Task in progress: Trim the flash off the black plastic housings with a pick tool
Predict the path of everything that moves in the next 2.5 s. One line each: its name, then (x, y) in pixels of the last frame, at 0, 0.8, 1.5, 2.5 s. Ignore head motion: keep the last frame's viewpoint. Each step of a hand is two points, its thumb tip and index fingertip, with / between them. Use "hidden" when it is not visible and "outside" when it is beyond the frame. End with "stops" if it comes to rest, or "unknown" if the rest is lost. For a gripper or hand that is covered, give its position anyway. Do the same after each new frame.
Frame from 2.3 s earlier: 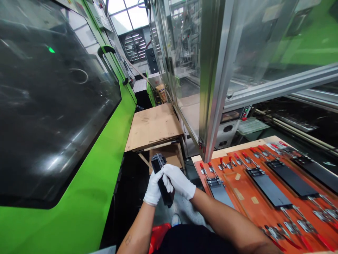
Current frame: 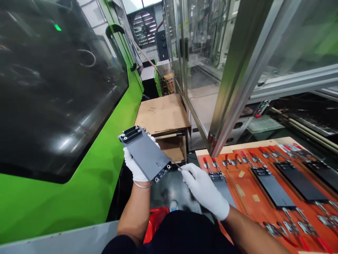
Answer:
thin metal pick tool: (178, 167) (173, 171) (170, 169) (178, 166)
left hand: (125, 147)/(142, 132) (120, 153)/(138, 134) (121, 151)/(140, 134) (121, 155)/(140, 135)
right hand: (184, 170)/(183, 178) (179, 176)/(173, 180) (178, 176)/(170, 179) (179, 175)/(177, 181)

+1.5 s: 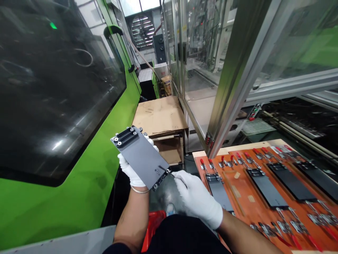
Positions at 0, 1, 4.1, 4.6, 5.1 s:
black plastic housing: (142, 157) (142, 159) hidden (159, 159) (159, 161)
thin metal pick tool: (168, 171) (176, 167) (178, 172) (177, 171) (174, 178)
right hand: (176, 177)/(168, 181) (177, 177)/(175, 182) (186, 177)/(177, 177) (186, 175)/(178, 178) (184, 179)/(177, 184)

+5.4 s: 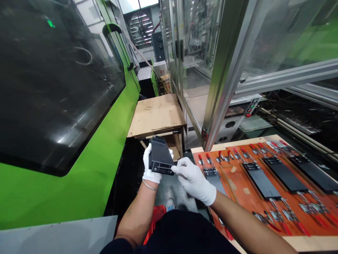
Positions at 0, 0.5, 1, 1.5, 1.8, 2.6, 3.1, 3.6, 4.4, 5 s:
black plastic housing: (161, 156) (163, 155) (163, 154) (165, 152) (167, 152) (141, 146) (136, 148) (134, 149) (133, 148) (134, 144)
thin metal pick tool: (170, 169) (172, 165) (172, 163) (170, 168) (173, 161) (178, 161) (173, 166) (175, 161) (168, 174) (168, 172)
left hand: (152, 144)/(163, 145) (154, 143)/(165, 146) (153, 142)/(163, 145) (156, 142)/(166, 146) (157, 141)/(168, 145) (122, 139)/(135, 125) (117, 148)/(129, 128) (113, 151)/(127, 130) (115, 151)/(128, 130) (118, 148)/(129, 129)
right hand: (177, 172)/(169, 172) (181, 171)/(172, 171) (180, 168)/(172, 169) (178, 167)/(172, 171) (179, 165)/(173, 169) (191, 169)/(180, 165) (184, 171)/(180, 178) (187, 171)/(176, 168) (183, 181)/(170, 177) (179, 177)/(177, 186)

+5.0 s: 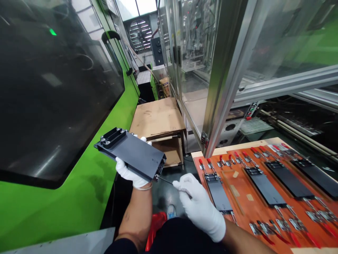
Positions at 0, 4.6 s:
thin metal pick tool: (167, 181) (163, 148)
right hand: (179, 187)/(177, 197) (168, 154)/(166, 153)

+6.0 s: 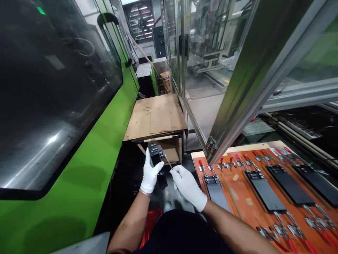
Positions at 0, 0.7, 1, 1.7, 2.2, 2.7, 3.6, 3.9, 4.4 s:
black plastic housing: (157, 162) (155, 156) (159, 164) (161, 169) (163, 181) (162, 180) (162, 179) (163, 182) (161, 184)
thin metal pick tool: (170, 164) (179, 168) (170, 165) (172, 155) (179, 155) (181, 153) (172, 160) (181, 153) (184, 153)
left hand: (163, 161)/(151, 146) (163, 163)/(148, 147) (162, 162)/(152, 148) (163, 171)/(162, 160) (159, 181)/(161, 170) unknown
right hand: (171, 171)/(173, 176) (179, 173)/(180, 178) (170, 173)/(171, 177) (169, 162)/(172, 171) (167, 164)/(173, 161) (171, 159)/(173, 164) (165, 167)/(171, 176) (169, 161)/(173, 166) (170, 162)/(173, 161)

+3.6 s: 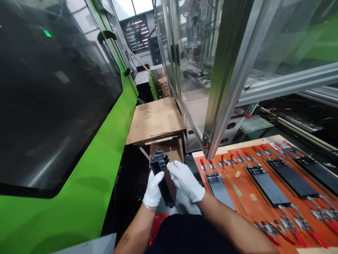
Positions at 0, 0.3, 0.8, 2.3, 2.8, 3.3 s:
thin metal pick tool: (172, 158) (180, 151) (182, 151) (172, 183) (168, 182) (181, 196)
left hand: (163, 171)/(164, 165) (162, 176)/(163, 173) (154, 173)/(164, 168) unknown
right hand: (165, 164)/(172, 173) (168, 159)/(173, 164) (170, 160)/(173, 159) (187, 184)/(174, 189) (185, 187)/(173, 190) (197, 201)/(188, 208)

